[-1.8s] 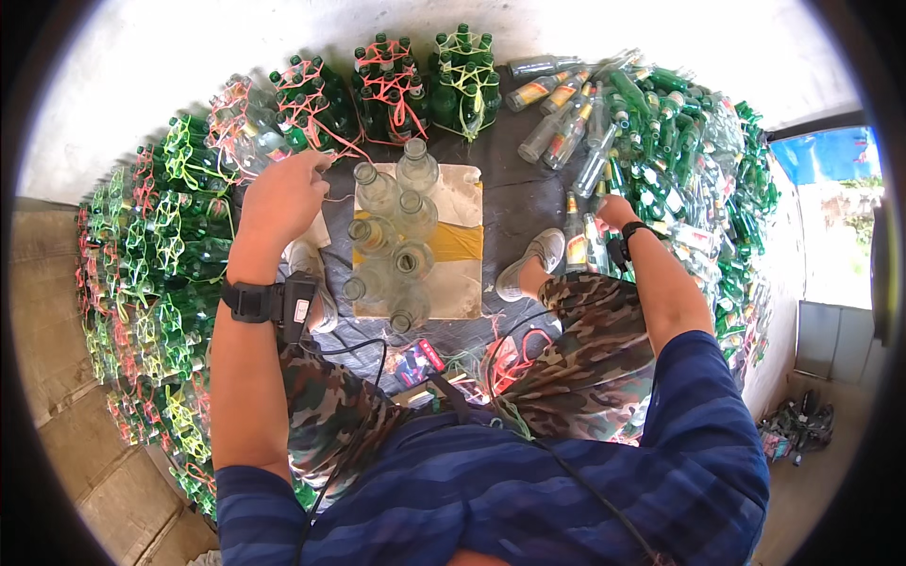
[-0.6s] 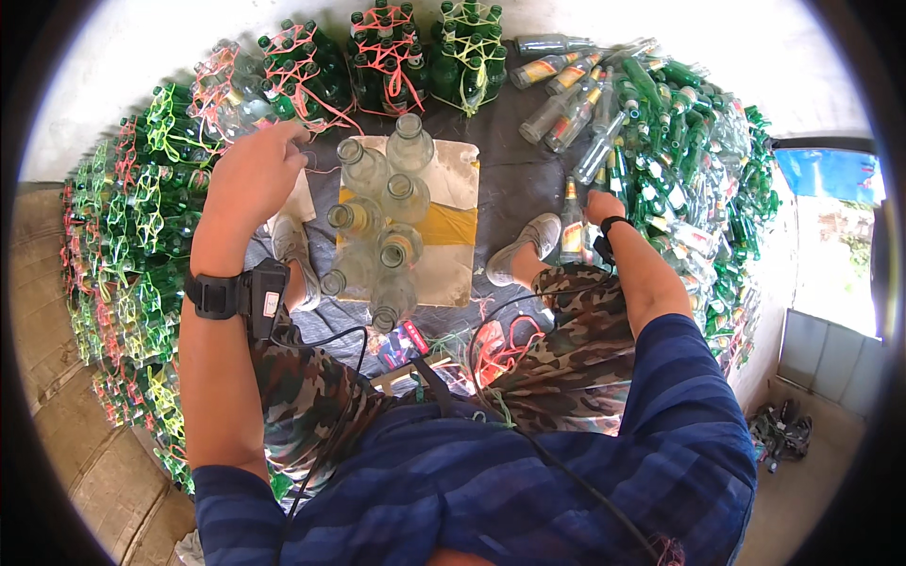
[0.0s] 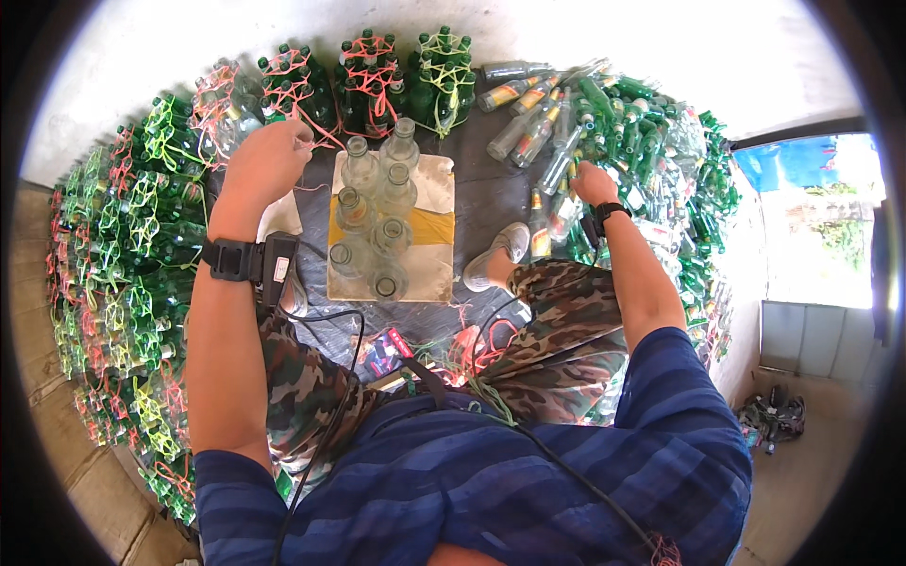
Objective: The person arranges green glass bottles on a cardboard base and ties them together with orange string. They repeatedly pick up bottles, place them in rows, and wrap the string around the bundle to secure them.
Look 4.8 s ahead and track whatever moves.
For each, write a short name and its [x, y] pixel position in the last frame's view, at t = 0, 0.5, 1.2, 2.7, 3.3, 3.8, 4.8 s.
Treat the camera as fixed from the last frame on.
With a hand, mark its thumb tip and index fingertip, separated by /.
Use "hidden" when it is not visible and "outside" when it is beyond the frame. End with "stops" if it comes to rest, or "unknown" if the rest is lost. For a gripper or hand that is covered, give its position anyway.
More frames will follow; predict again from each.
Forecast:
clear glass bottle with yellow label: [565, 212] [532, 148] [453, 207] [438, 214] [427, 252] [424, 259] [425, 262]
left hand: [303, 153]/[305, 140] [311, 149]/[307, 138] [313, 146]/[319, 140] [326, 149]/[321, 143] [321, 154]/[317, 140] [323, 155]/[318, 141] [296, 160]/[292, 142]
right hand: [574, 181]/[580, 175] [576, 129]/[589, 130] [467, 179]/[480, 167] [448, 201]/[463, 189] [435, 251]/[441, 231] [438, 269]/[445, 251] [477, 206]/[466, 173]

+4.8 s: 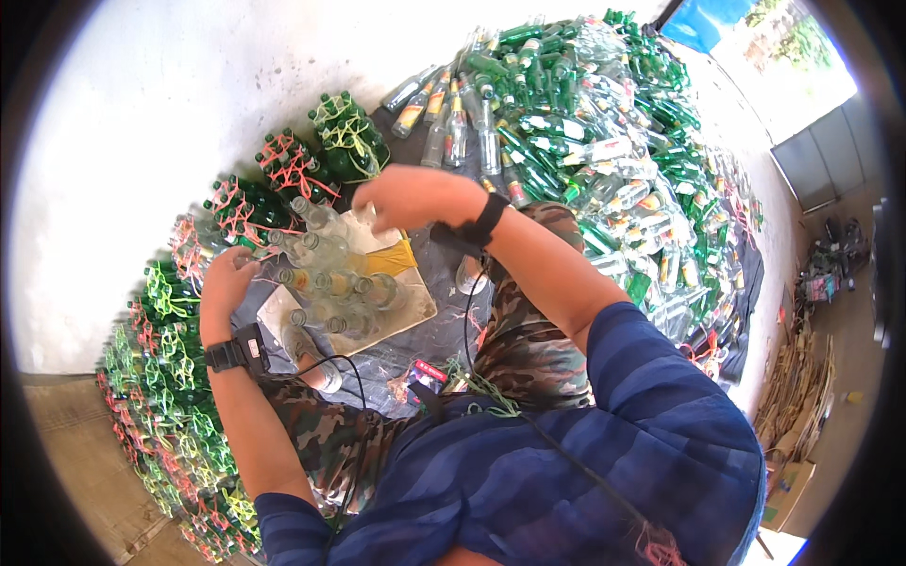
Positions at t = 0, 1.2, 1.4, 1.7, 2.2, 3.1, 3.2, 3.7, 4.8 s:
clear glass bottle with yellow label: [502, 206] [502, 206] [502, 206] [502, 206] [502, 206] [501, 212] [500, 211] [502, 196] [424, 167]
left hand: [255, 266]/[248, 254] [220, 277]/[223, 271] [216, 281]/[216, 274] [220, 280]/[220, 274] [225, 272]/[225, 267] [237, 273]/[235, 269] [238, 274]/[236, 269] [239, 271]/[239, 266] [316, 323]/[366, 273]
right hand: [379, 229]/[362, 209] [560, 286]/[561, 295] [545, 293]/[545, 300] [522, 298]/[522, 304] [519, 241]/[520, 244] [505, 236]/[521, 228] [501, 238]/[519, 228] [495, 222]/[513, 214] [400, 280]/[386, 221]

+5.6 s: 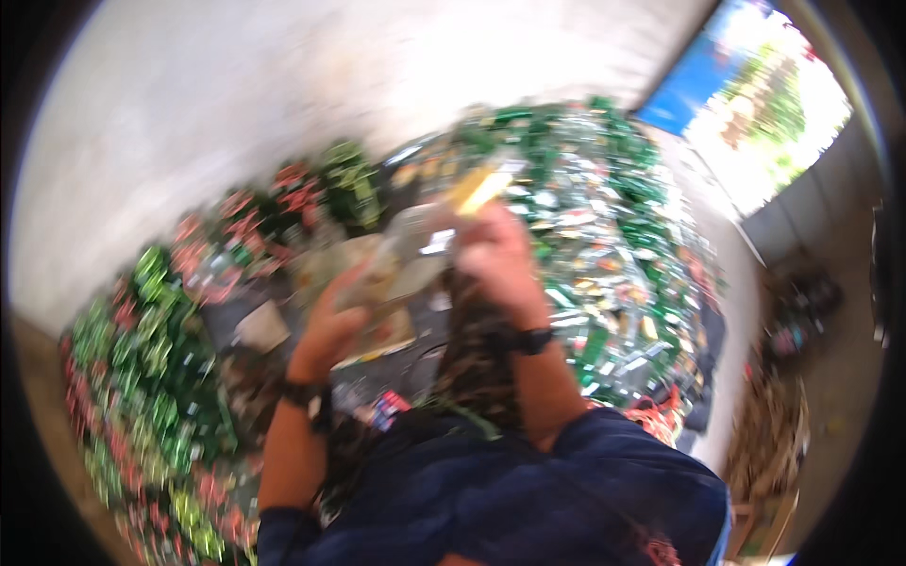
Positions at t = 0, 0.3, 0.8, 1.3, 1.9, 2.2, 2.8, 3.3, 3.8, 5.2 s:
clear glass bottle with yellow label: [422, 241] [423, 275] [424, 219] [386, 250] [374, 266] [369, 268] [365, 272] [362, 273] stops
left hand: [363, 314]/[377, 264] [377, 325]/[382, 279] [234, 250]/[238, 243] [249, 280]/[242, 271] [259, 285]/[255, 276] [264, 285]/[259, 276] [266, 285]/[260, 276] [265, 286]/[260, 277] [266, 286]/[261, 279] [258, 288]/[255, 278]
right hand: [456, 255]/[449, 222] [522, 205]/[501, 205] [485, 140]/[486, 162] [378, 223]/[399, 220] [360, 253]/[376, 242] [354, 258]/[371, 244] [353, 266]/[364, 249] [348, 265]/[358, 248] [344, 268]/[354, 251] [491, 217]/[486, 214]

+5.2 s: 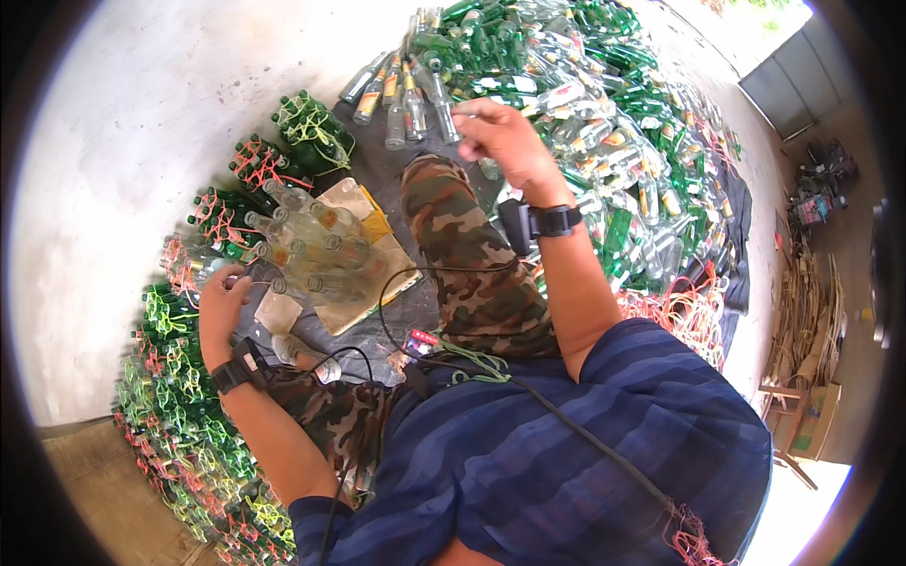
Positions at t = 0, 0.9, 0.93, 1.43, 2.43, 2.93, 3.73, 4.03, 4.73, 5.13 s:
clear glass bottle with yellow label: hidden hidden hidden hidden hidden hidden [607, 161] [591, 157] [451, 49] [334, 38]
left hand: [246, 280]/[241, 271] [219, 293]/[218, 289] [217, 292]/[216, 287] [222, 285]/[222, 284] [231, 286]/[232, 285] [232, 292]/[233, 290] [238, 272]/[237, 272] [202, 252]/[204, 248] [213, 272]/[211, 274] [218, 275]/[216, 272]
right hand: [457, 122]/[452, 120] [536, 281]/[535, 287] [537, 283]/[537, 288] [572, 299]/[575, 302] [574, 179]/[573, 184] [590, 179]/[585, 182] [620, 166]/[614, 168] [611, 162]/[609, 168] [503, 62]/[491, 64] [402, 11]/[396, 29]

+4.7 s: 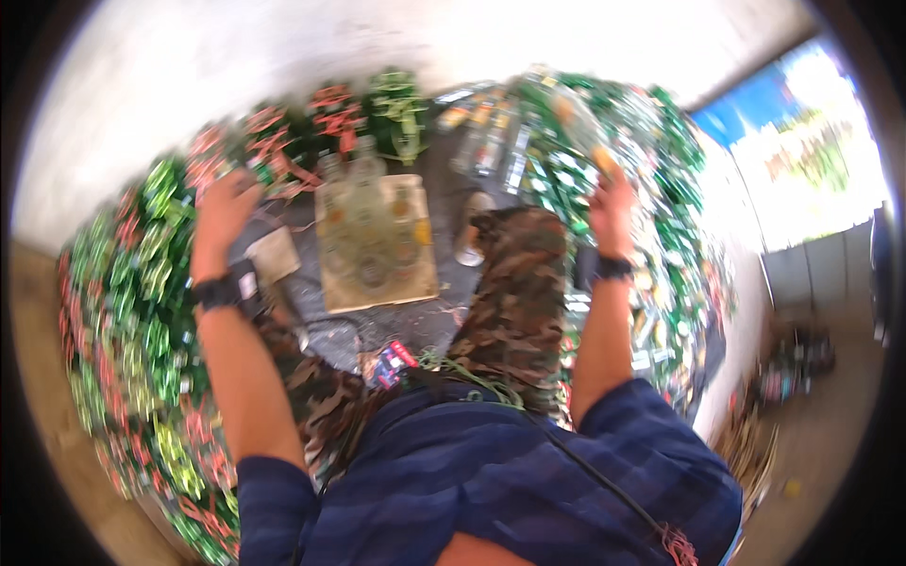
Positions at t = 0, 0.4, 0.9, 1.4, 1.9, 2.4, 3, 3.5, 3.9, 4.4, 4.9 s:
clear glass bottle with yellow label: [580, 127] [507, 57] [454, 139] [449, 148] [422, 168] [404, 179] stops
left hand: [258, 187]/[252, 187] [260, 193]/[258, 188] [278, 193]/[274, 188] [285, 202]/[280, 193] [295, 214]/[290, 199] [296, 211]/[289, 198] [292, 213]/[287, 202] [299, 213]/[294, 199] [287, 185]/[283, 179] [286, 197]/[283, 189] [296, 186]/[292, 180]
right hand: [614, 164]/[602, 158] [571, 75]/[556, 85] [479, 102]/[489, 112] [458, 116]/[471, 122] [422, 139]/[437, 141] [397, 158]/[414, 153] [397, 166]/[413, 158] [430, 172]/[416, 144] [445, 172]/[439, 150] [406, 171]/[400, 159] [411, 173]/[411, 140]

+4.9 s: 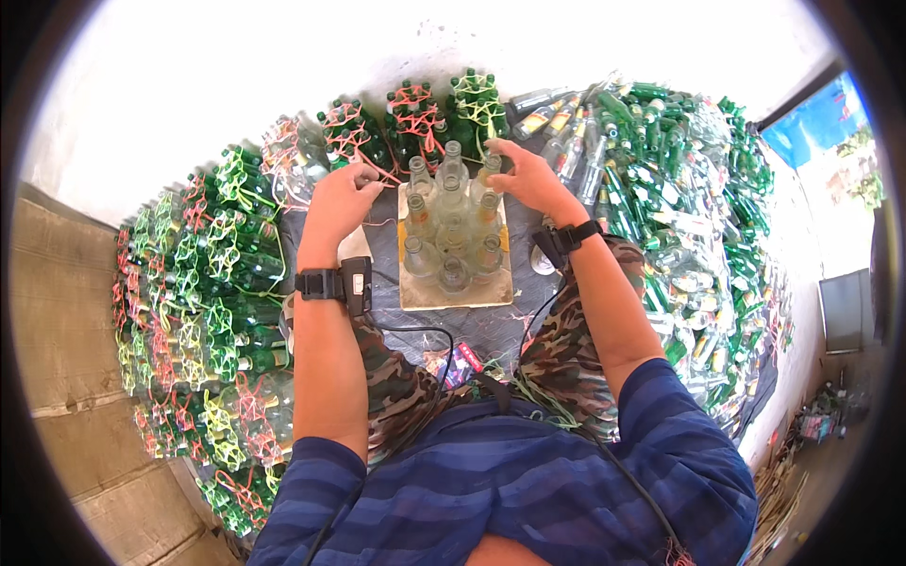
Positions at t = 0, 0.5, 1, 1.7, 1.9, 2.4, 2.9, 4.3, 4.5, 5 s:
orange string: hidden hidden hidden hidden hidden [625, 420] [623, 410] [762, 339] [769, 332] [795, 354]
left hand: [377, 184]/[372, 179] [370, 184]/[368, 177] [357, 175]/[355, 165] [327, 178]/[325, 171] [336, 176]/[334, 170] [337, 178]/[338, 174] [337, 188]/[336, 181] [330, 175]/[331, 169] [323, 171]/[326, 165] [378, 251]/[394, 214]
right hand: [492, 178]/[492, 144] [644, 206]/[640, 195] [709, 316]/[706, 314] [598, 427]/[592, 433] [602, 411]/[606, 409] [604, 414]/[608, 417] [616, 416]/[619, 414] [811, 285]/[819, 245] [815, 269]/[824, 222] unknown

